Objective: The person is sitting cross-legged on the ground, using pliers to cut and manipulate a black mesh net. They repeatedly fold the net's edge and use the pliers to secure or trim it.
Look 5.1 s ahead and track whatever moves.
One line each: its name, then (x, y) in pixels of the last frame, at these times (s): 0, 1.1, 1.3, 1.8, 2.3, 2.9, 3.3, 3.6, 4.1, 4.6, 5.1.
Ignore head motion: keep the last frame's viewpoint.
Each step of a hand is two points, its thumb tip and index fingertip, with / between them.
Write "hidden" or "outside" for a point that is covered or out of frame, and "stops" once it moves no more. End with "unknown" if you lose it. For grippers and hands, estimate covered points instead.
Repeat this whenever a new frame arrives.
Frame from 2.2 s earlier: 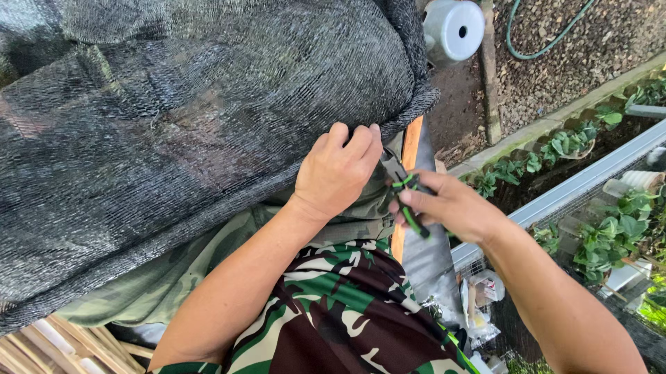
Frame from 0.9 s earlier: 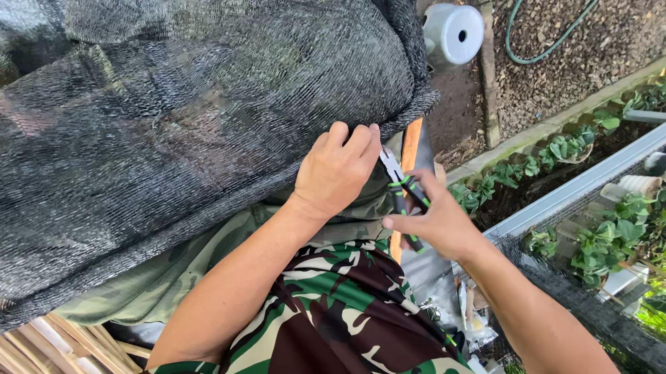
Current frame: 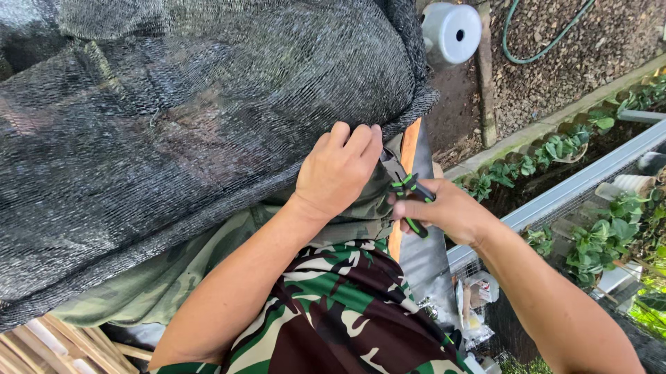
green and black pliers: (404, 187) (398, 188) (400, 185) (407, 179) (406, 180) (401, 185) (402, 178) (401, 184) (398, 182) (409, 167) (401, 164)
right hand: (395, 208)/(392, 204) (390, 208)/(387, 202) (389, 219)/(407, 193) (400, 207)/(428, 170) (407, 201)/(414, 204) (389, 218)/(392, 210) (399, 198)/(413, 169) (397, 202)/(403, 193) (392, 205)/(383, 201) (411, 187)/(424, 147) (397, 183)/(419, 143)

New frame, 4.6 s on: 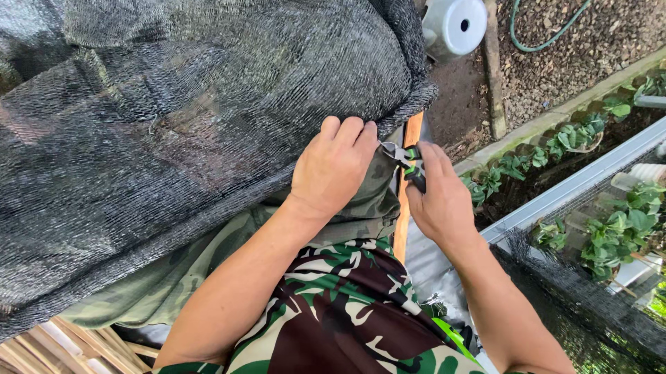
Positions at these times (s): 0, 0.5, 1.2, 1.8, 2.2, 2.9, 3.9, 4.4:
green and black pliers: (409, 164) (402, 161) (398, 162) (427, 156) (420, 149) (431, 106) (394, 169) (399, 193)
right hand: (412, 184)/(424, 143) (398, 180)/(419, 139) (395, 174)/(406, 150) (415, 162)/(422, 151) (384, 150)/(407, 141) (379, 136)/(411, 122) (387, 185)/(408, 167) (385, 193)/(393, 188)

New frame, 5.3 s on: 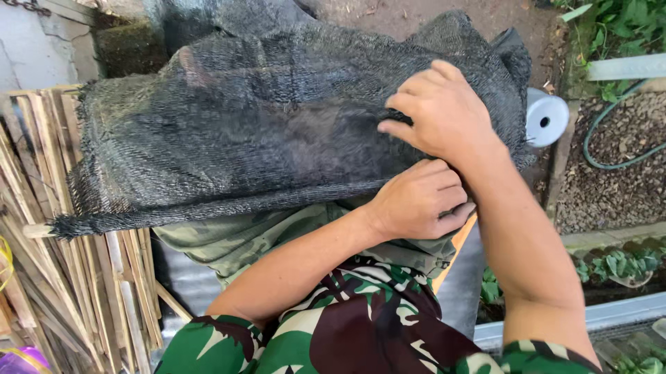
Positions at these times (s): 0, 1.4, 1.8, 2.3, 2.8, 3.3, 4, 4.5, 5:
black mesh net rolled on a wooden stick: (297, 130) (291, 125) (286, 127) (282, 121) (289, 125) (291, 127) (295, 129) stops
left hand: (470, 211)/(456, 207) (292, 198)/(298, 182) (298, 195)/(305, 171) (298, 194)/(304, 179) (308, 191)/(312, 178) (343, 195)/(316, 191) (351, 207)/(316, 195) (319, 193)/(315, 193) (323, 200)/(325, 188)
right hand: (381, 127)/(388, 99) (290, 111)/(308, 104) (299, 97)/(316, 87) (396, 88)/(408, 68) (268, 138)/(270, 110) (264, 122)/(277, 112) (266, 117)/(282, 108) stops

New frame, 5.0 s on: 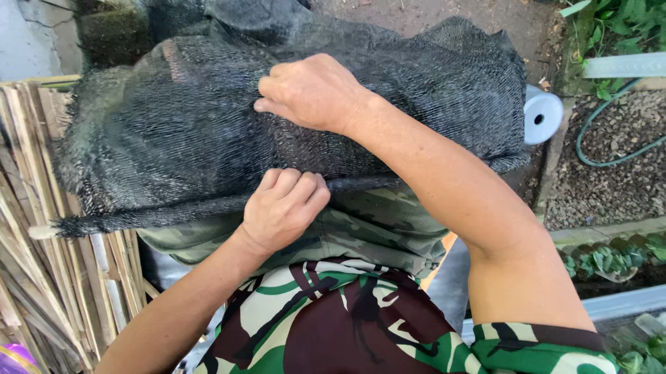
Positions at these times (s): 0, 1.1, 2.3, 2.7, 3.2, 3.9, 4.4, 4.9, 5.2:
black mesh net rolled on a wooden stick: (293, 123) (272, 121) (272, 120) (272, 123) (269, 115) (286, 115) (271, 114) (264, 115) (277, 117)
left hand: (317, 195)/(321, 182) (313, 198)/(318, 182) (313, 198)/(312, 193) (318, 196)/(315, 193) (320, 196)/(318, 174) (324, 191)/(324, 185) (320, 187)/(324, 179) stops
right hand: (259, 107)/(278, 95) (357, 68)/(384, 64) (300, 83)/(331, 73) (249, 147)/(262, 112) (234, 114)/(254, 100) (245, 111)/(270, 91) (349, 69)/(372, 63) (338, 171)/(344, 158) (340, 195)/(331, 184)

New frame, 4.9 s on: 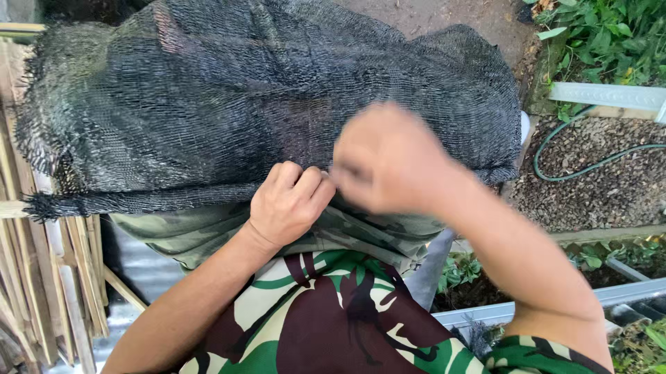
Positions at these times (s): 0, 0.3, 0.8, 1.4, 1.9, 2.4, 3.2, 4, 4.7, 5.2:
black mesh net rolled on a wooden stick: (271, 109) (286, 113) (347, 128) (356, 113) (350, 116) (330, 122) (311, 119) (302, 116) (323, 118) (325, 116)
left hand: (322, 189)/(322, 184) (320, 189)/(322, 184) (322, 189)/(325, 191) (272, 192)/(278, 200) (254, 187)/(266, 195) (305, 198)/(314, 192) (314, 191)/(318, 186) (313, 204)/(317, 194) (308, 200)/(311, 194) (307, 199)/(310, 196)
right hand: (344, 176)/(353, 164) (342, 199)/(335, 188) (381, 209)/(392, 198) (408, 309)/(405, 308) (439, 309)/(433, 304) (487, 276)/(473, 266) (346, 229)/(349, 215) (344, 236)/(332, 230) (320, 212)/(311, 206) (318, 208)/(310, 210)

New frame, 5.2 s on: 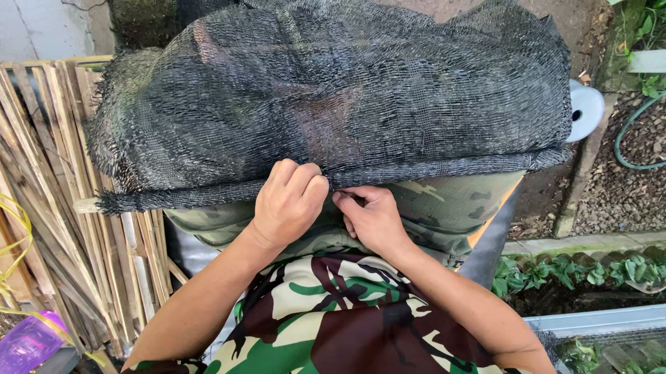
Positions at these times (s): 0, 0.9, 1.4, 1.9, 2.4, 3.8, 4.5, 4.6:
black mesh net rolled on a wooden stick: (331, 102) (332, 102) (332, 102) (337, 101) (338, 100) (334, 107) (321, 108) (318, 110)
short piece of thin wire: (332, 189) (331, 189) (330, 188) (331, 189) (332, 190) (354, 214) (333, 195) (329, 196)
left hand: (320, 188)/(320, 183) (320, 186)/(319, 186) (321, 186)/(320, 186) (322, 185)/(322, 185) (322, 186)/(322, 186) (326, 185)/(329, 169) stops
right hand: (336, 197)/(329, 199) (337, 196)/(330, 199) (335, 196)/(329, 200) (335, 194)/(330, 199) (335, 193)/(331, 197) (344, 194)/(340, 186) (340, 207)/(333, 200) (336, 204)/(329, 201)

